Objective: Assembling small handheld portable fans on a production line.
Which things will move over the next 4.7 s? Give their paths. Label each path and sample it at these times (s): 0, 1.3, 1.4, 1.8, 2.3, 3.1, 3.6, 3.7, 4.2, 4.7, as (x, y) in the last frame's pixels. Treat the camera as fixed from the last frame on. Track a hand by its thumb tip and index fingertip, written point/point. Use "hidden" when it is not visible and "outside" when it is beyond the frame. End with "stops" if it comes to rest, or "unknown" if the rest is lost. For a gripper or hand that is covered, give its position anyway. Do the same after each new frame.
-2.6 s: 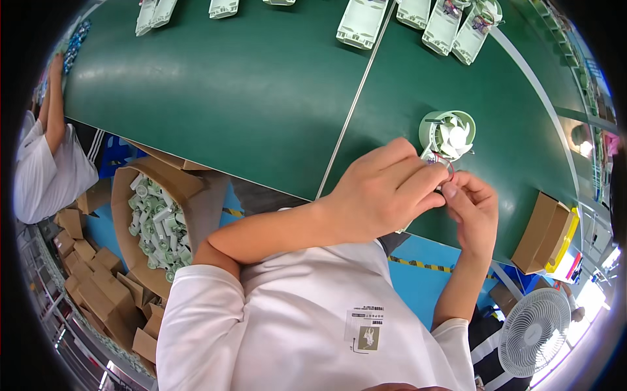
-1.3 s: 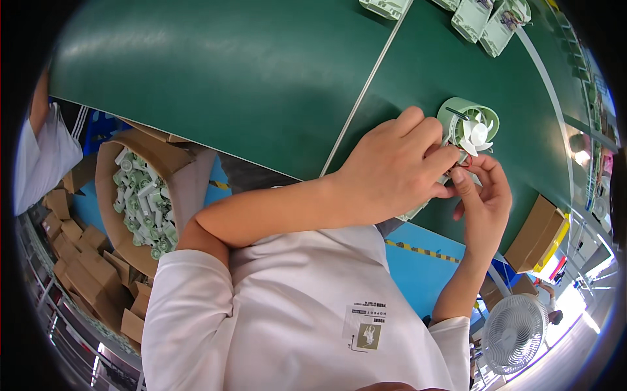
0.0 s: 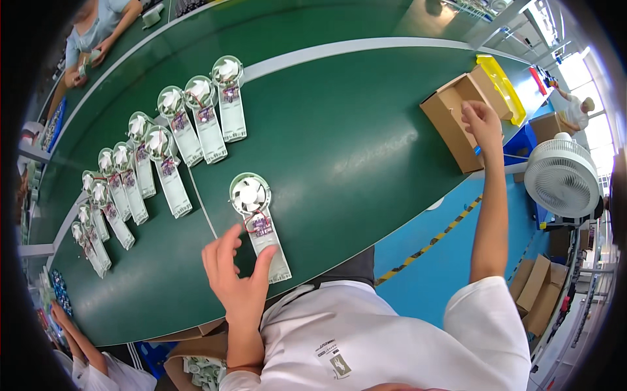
pale green handheld fan: (259, 225) (259, 225) (259, 225) (259, 225) (259, 225) (264, 218) (267, 209) (284, 198) (269, 224) (266, 230)
blue cylindrical battery: (478, 150) hidden hidden hidden (303, 243) (289, 230) (322, 223) (328, 222) (321, 242) (307, 257)
left hand: (270, 249)/(240, 229) (329, 264)/(313, 239) (327, 269)/(316, 244) (311, 272)/(303, 258) (300, 256)/(290, 250) (305, 241)/(254, 215) (306, 232)/(259, 213) (324, 226)/(280, 201) (324, 250)/(282, 220) (315, 273)/(282, 253)
right hand: (462, 103)/(462, 106) (350, 242)/(357, 252) (336, 263)/(348, 271) (328, 272)/(335, 275) (312, 249)/(308, 246) (298, 212)/(292, 210) (297, 205)/(301, 199) (311, 198)/(317, 191) (328, 218)/(319, 202) (324, 242)/(320, 222)

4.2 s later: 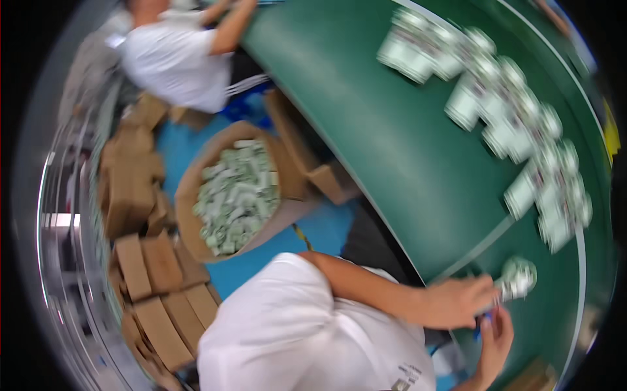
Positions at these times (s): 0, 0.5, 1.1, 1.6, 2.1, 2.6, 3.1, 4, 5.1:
pale green handheld fan: (502, 291) (498, 290) (495, 286) (494, 287) (494, 288) (508, 297) (570, 265) (591, 203) hidden
blue cylindrical battery: (480, 327) (476, 326) (477, 306) (474, 304) (477, 305) (489, 313) (561, 273) (591, 204) hidden
pale green handheld fan: (566, 217) (566, 217) (566, 217) (566, 217) (566, 217) (566, 217) (566, 217) (531, 278) (505, 302)
left hand: (467, 327)/(497, 293) (449, 325)/(471, 299) (448, 329)/(474, 296) (447, 330)/(474, 296) (482, 292)/(479, 271) (502, 293)/(486, 293) (570, 259)/(563, 256) (536, 284)/(539, 255) (481, 316)/(486, 310)
right hand: (487, 320)/(496, 307) (476, 327)/(487, 317) (476, 311)/(486, 302) (470, 307)/(486, 296) (468, 303)/(491, 288) (477, 319)/(508, 308) (484, 331)/(491, 329) (492, 330)/(494, 324) (491, 317)/(487, 312)

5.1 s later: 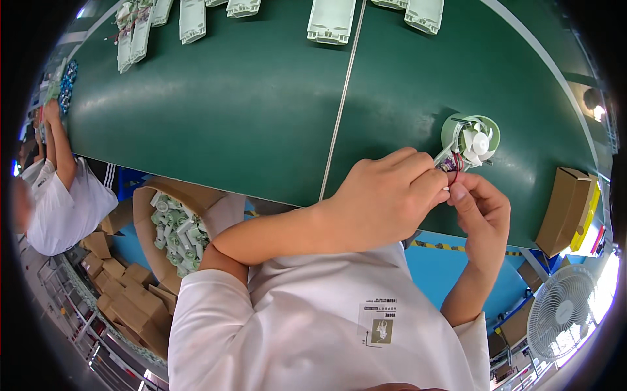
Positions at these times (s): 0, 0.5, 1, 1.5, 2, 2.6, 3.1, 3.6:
pale green handheld fan: (451, 164) (447, 169) (447, 169) (447, 161) (446, 160) (441, 153) (451, 154) (447, 162)
left hand: (439, 194)/(438, 184) (426, 196)/(414, 177) (436, 194)/(411, 188) (437, 193)/(417, 188) (439, 194)/(419, 187) (448, 183)/(450, 147) (452, 178)/(456, 170) (447, 190)/(461, 182)
right hand: (456, 185)/(448, 180) (459, 177)/(461, 172) (461, 171)/(467, 165) (463, 170)/(468, 172) (462, 167)/(468, 176) (485, 188)/(486, 180) (465, 179)/(447, 184) (468, 178)/(453, 177)

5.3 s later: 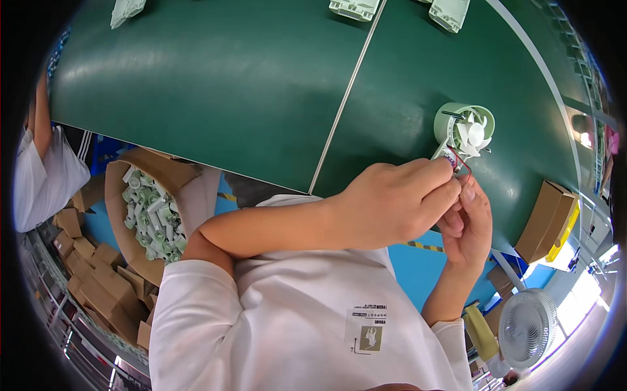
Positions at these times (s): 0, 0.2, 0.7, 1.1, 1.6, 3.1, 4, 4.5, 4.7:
pale green handheld fan: (450, 159) (450, 161) (448, 166) (449, 165) (448, 157) (448, 157) (439, 154) (448, 147) (451, 147)
left hand: (442, 193)/(444, 189) (438, 190)/(438, 188) (435, 193)/(419, 173) (434, 189)/(416, 175) (437, 230)/(450, 193) (440, 215)/(448, 208) (401, 220)/(408, 192) (420, 230)/(418, 204) (413, 255)/(426, 237)
right hand: (468, 184)/(458, 191) (465, 187)/(456, 184) (462, 177)/(461, 171) (460, 173)/(460, 175) (489, 201)/(462, 226) (459, 204)/(437, 257) (542, 214)/(543, 206) (557, 229)/(563, 228) (566, 238)/(569, 222)

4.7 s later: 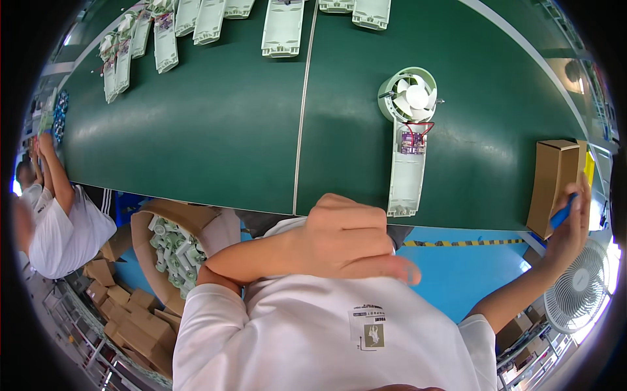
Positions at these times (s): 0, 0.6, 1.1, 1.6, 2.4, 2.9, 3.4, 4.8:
pale green handheld fan: (411, 141) (411, 141) (411, 141) (414, 143) (419, 142) (426, 142) (416, 144) (423, 147)
blue cylindrical battery: (562, 212) (465, 221) (454, 220) (464, 174) (467, 172) (474, 170) (458, 161) (425, 192)
left hand: (398, 253)/(402, 234) (415, 226)/(417, 213) (402, 213)/(412, 205) (410, 219)/(408, 189) (417, 215)/(410, 191) (421, 209)/(412, 191) (406, 218)/(408, 192) (402, 220)/(416, 163)
right hand: (578, 196)/(579, 177) (436, 222)/(443, 215) (428, 212)/(429, 206) (439, 155)/(440, 152) (445, 152)/(444, 151) (442, 156)/(448, 151) (434, 151)/(437, 149) (418, 179)/(432, 165)

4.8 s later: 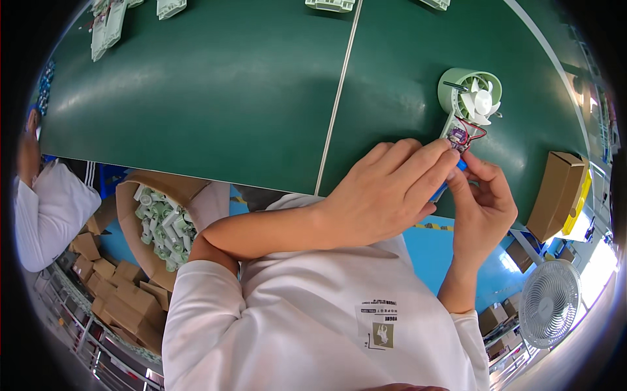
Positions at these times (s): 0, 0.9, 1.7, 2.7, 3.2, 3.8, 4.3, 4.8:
pale green handheld fan: (458, 137) (447, 140) (497, 76) hidden hidden hidden hidden hidden
blue cylindrical battery: (447, 181) (425, 174) (478, 95) hidden hidden hidden hidden hidden
pale green handheld fan: (436, 4) (436, 4) (436, 4) outside (435, 127) (442, 125) stops
left hand: (423, 207)/(454, 153) (460, 149)/(433, 141) (504, 69)/(485, 71) (401, 27)/(402, 9) (433, 167)/(420, 139) (430, 164)/(425, 155) (419, 168)/(409, 161) (431, 163)/(418, 143)
right hand: (447, 168)/(463, 156) (431, 165)/(458, 142) (488, 163)/(489, 160) (419, 25)/(434, 19) (469, 166)/(462, 154) (446, 155)/(439, 153) (456, 166)/(441, 151) (448, 148)/(445, 143)

